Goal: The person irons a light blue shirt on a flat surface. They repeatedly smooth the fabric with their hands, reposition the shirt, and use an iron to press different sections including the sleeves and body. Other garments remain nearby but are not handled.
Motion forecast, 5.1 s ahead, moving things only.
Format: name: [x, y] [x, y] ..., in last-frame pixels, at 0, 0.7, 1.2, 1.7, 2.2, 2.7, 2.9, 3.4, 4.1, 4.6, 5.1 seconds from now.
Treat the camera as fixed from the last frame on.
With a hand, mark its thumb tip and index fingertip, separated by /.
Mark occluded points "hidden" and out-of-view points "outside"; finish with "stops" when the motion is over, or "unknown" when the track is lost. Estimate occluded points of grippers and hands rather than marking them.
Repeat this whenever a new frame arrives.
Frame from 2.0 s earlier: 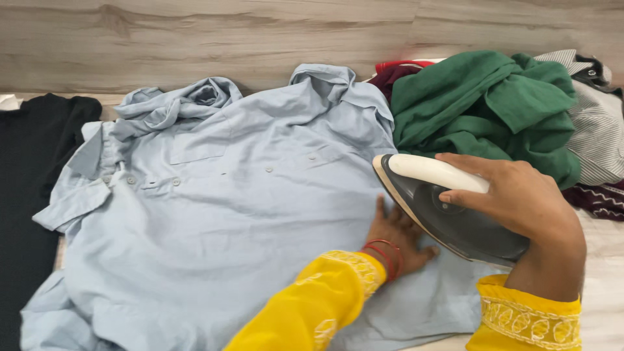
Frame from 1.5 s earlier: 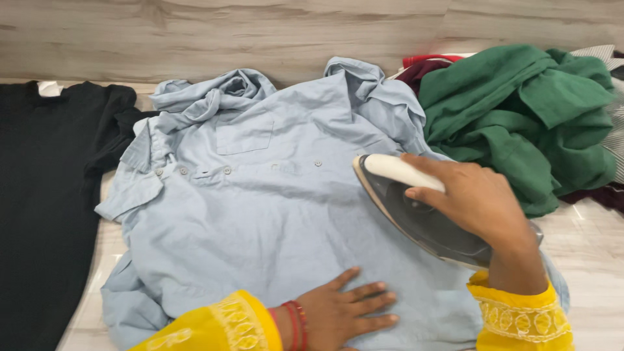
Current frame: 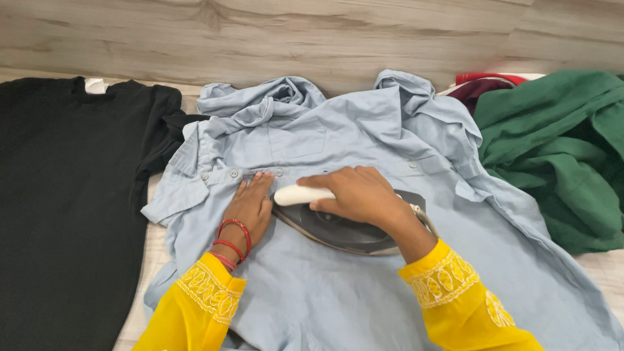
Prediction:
gray iron with white handle: [346, 219] [435, 192] [446, 205] [414, 218] [419, 281] [524, 244] [526, 238] [315, 243] [273, 230] [368, 213] [413, 295]
left hand: [268, 201]/[272, 176] [212, 252]/[195, 233] [128, 325]/[119, 310] [335, 313]/[342, 288] [312, 258]/[320, 228] [395, 346]/[411, 302] outside/[417, 335] outside [204, 210]/[215, 185] [207, 216]/[221, 189] [344, 233]/[347, 202]
right hand: [316, 206]/[305, 181] [415, 161]/[416, 137] [426, 175]/[429, 151] [392, 189]/[394, 168] [417, 286]/[389, 248] [513, 219]/[512, 196] [505, 215]/[509, 183] [290, 218]/[283, 188] [248, 231]/[234, 205] [349, 201]/[343, 176] [409, 311]/[377, 269]

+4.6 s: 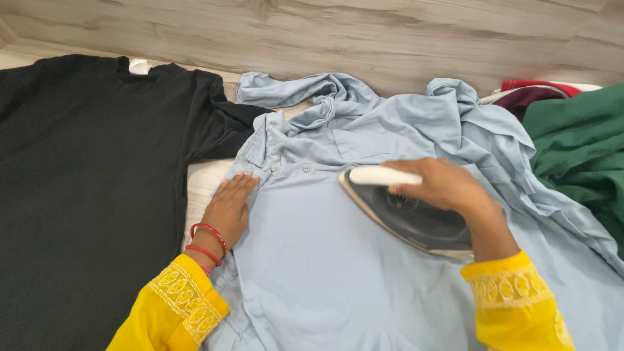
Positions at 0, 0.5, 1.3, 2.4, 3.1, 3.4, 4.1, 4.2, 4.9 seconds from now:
gray iron with white handle: [414, 210] [451, 295] [469, 278] outside outside stops
light blue button-up shirt: [375, 224] [375, 224] [375, 224] [384, 212] [362, 249] [385, 259] [370, 276] [370, 276] [367, 230]
left hand: [242, 202]/[257, 177] [377, 229]/[381, 198] [351, 226]/[353, 194] [482, 274]/[483, 268] outside [393, 207]/[387, 181] [345, 232]/[336, 227] [360, 207]/[353, 204] [340, 151]/[329, 125]
right hand: [388, 197]/[381, 171] [445, 310]/[412, 267] [461, 274]/[439, 234] outside [564, 218]/[582, 199] [470, 200]/[484, 172] [492, 246]/[502, 235] [465, 232]/[492, 225] [454, 176]/[461, 147]

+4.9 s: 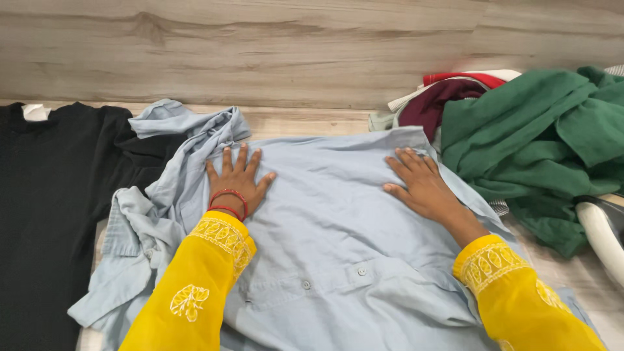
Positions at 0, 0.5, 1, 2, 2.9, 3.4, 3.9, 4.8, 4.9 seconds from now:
gray iron with white handle: [605, 234] [605, 234] [605, 234] [605, 234] [509, 272] [375, 280] [375, 182] [409, 240] [422, 257]
light blue button-up shirt: [312, 253] [302, 256] [296, 274] [295, 267] [301, 273] [307, 278] stops
left hand: [272, 176]/[258, 149] [384, 350]/[413, 327] outside outside unknown
right hand: [386, 186]/[389, 156] [397, 207]/[390, 183] [453, 273]/[456, 254] [556, 236]/[572, 225] [516, 259]/[508, 212] [357, 275]/[330, 243] [369, 159]/[363, 142] [401, 223]/[380, 188] [412, 235]/[393, 199]

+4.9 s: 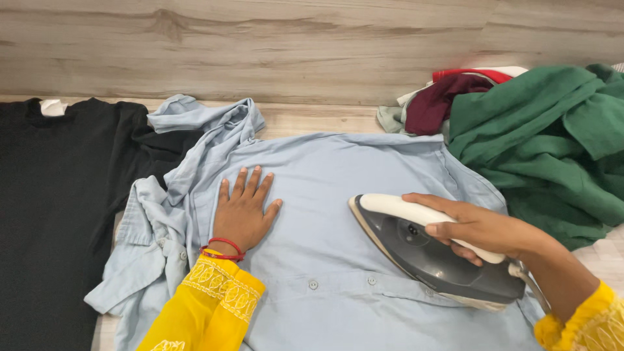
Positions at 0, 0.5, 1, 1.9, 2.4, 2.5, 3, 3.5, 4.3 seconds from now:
gray iron with white handle: [434, 249] [419, 171] [485, 245] [525, 217] [446, 242] [418, 257] [397, 211] [378, 207] [325, 200]
light blue button-up shirt: [317, 260] [317, 260] [317, 260] [312, 273] [353, 300] [359, 302] [362, 309] [355, 285] [353, 276]
left hand: [278, 203]/[269, 173] [278, 205]/[270, 175] [278, 212]/[268, 179] [472, 286]/[466, 243] [404, 342]/[397, 313] [347, 339]/[337, 311] [323, 322]/[310, 312] [264, 181]/[255, 162] [231, 187]/[220, 182]
right hand: [425, 226]/[405, 192] [414, 142]/[411, 121] [473, 218]/[462, 185] [521, 205]/[537, 161] [430, 233]/[424, 185] [400, 245]/[384, 195] [386, 193]/[378, 160] [363, 188]/[365, 161] [309, 183]/[306, 158]

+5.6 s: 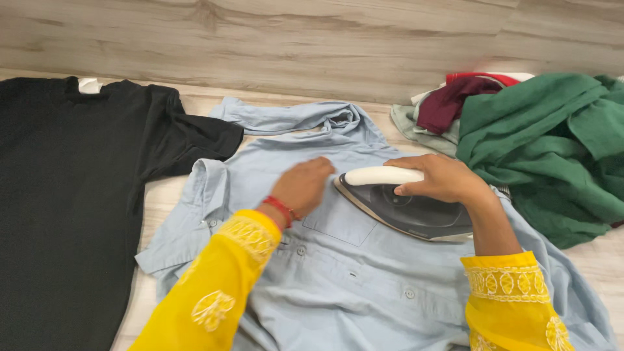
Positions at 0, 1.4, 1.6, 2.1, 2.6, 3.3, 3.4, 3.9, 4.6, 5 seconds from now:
gray iron with white handle: [408, 203] outside [540, 204] [540, 204] [540, 204] [540, 204] [540, 204] [540, 204] [540, 204] outside
light blue button-up shirt: [346, 268] [350, 257] [343, 281] [330, 261] [331, 253] [333, 249] [333, 251] [336, 263] [341, 272] [341, 272]
left hand: [316, 177]/[327, 167] [357, 230]/[364, 193] [376, 281]/[381, 241] [302, 184]/[303, 165] [305, 179]/[292, 156] [302, 185]/[283, 152] [302, 185]/[283, 152] [355, 233]/[357, 227] [328, 205]/[315, 173] [369, 235]/[363, 201]
right hand: [401, 193]/[390, 164] [570, 258]/[579, 225] [513, 219]/[522, 190] [301, 110]/[307, 99] [410, 73]/[412, 74] [421, 50]/[432, 28] [417, 71]/[429, 52] [426, 78]/[448, 50] [458, 159]/[460, 154] [568, 264]/[589, 245]

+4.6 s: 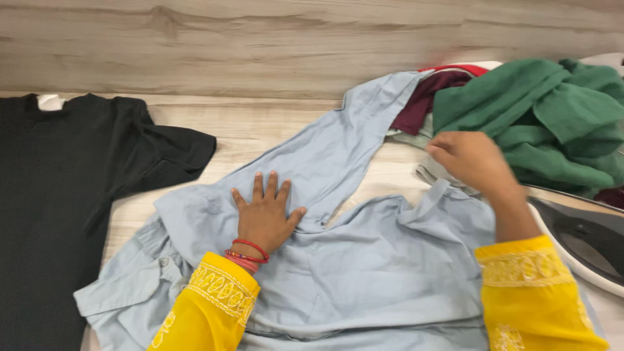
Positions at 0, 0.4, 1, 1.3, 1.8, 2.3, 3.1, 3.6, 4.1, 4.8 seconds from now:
gray iron with white handle: [583, 239] [607, 243] [409, 198] [283, 193] [320, 157] [362, 167] [418, 163] [399, 162] [322, 171] [368, 167]
left hand: [306, 212]/[291, 180] [349, 240]/[342, 205] [280, 195]/[278, 181] [211, 172]/[199, 161] [259, 187]/[241, 165] [299, 168]/[285, 143] [257, 198]/[248, 166] [321, 246]/[324, 208] [315, 235]/[286, 194] [316, 235]/[293, 192]
right hand: [432, 157]/[433, 151] [541, 251]/[559, 230] [394, 179]/[398, 142] [257, 192]/[247, 166] [312, 141]/[308, 125] [344, 161]/[340, 138] [411, 154]/[420, 124] [391, 149]/[395, 112] [307, 159]/[302, 131] [364, 144]/[365, 117]

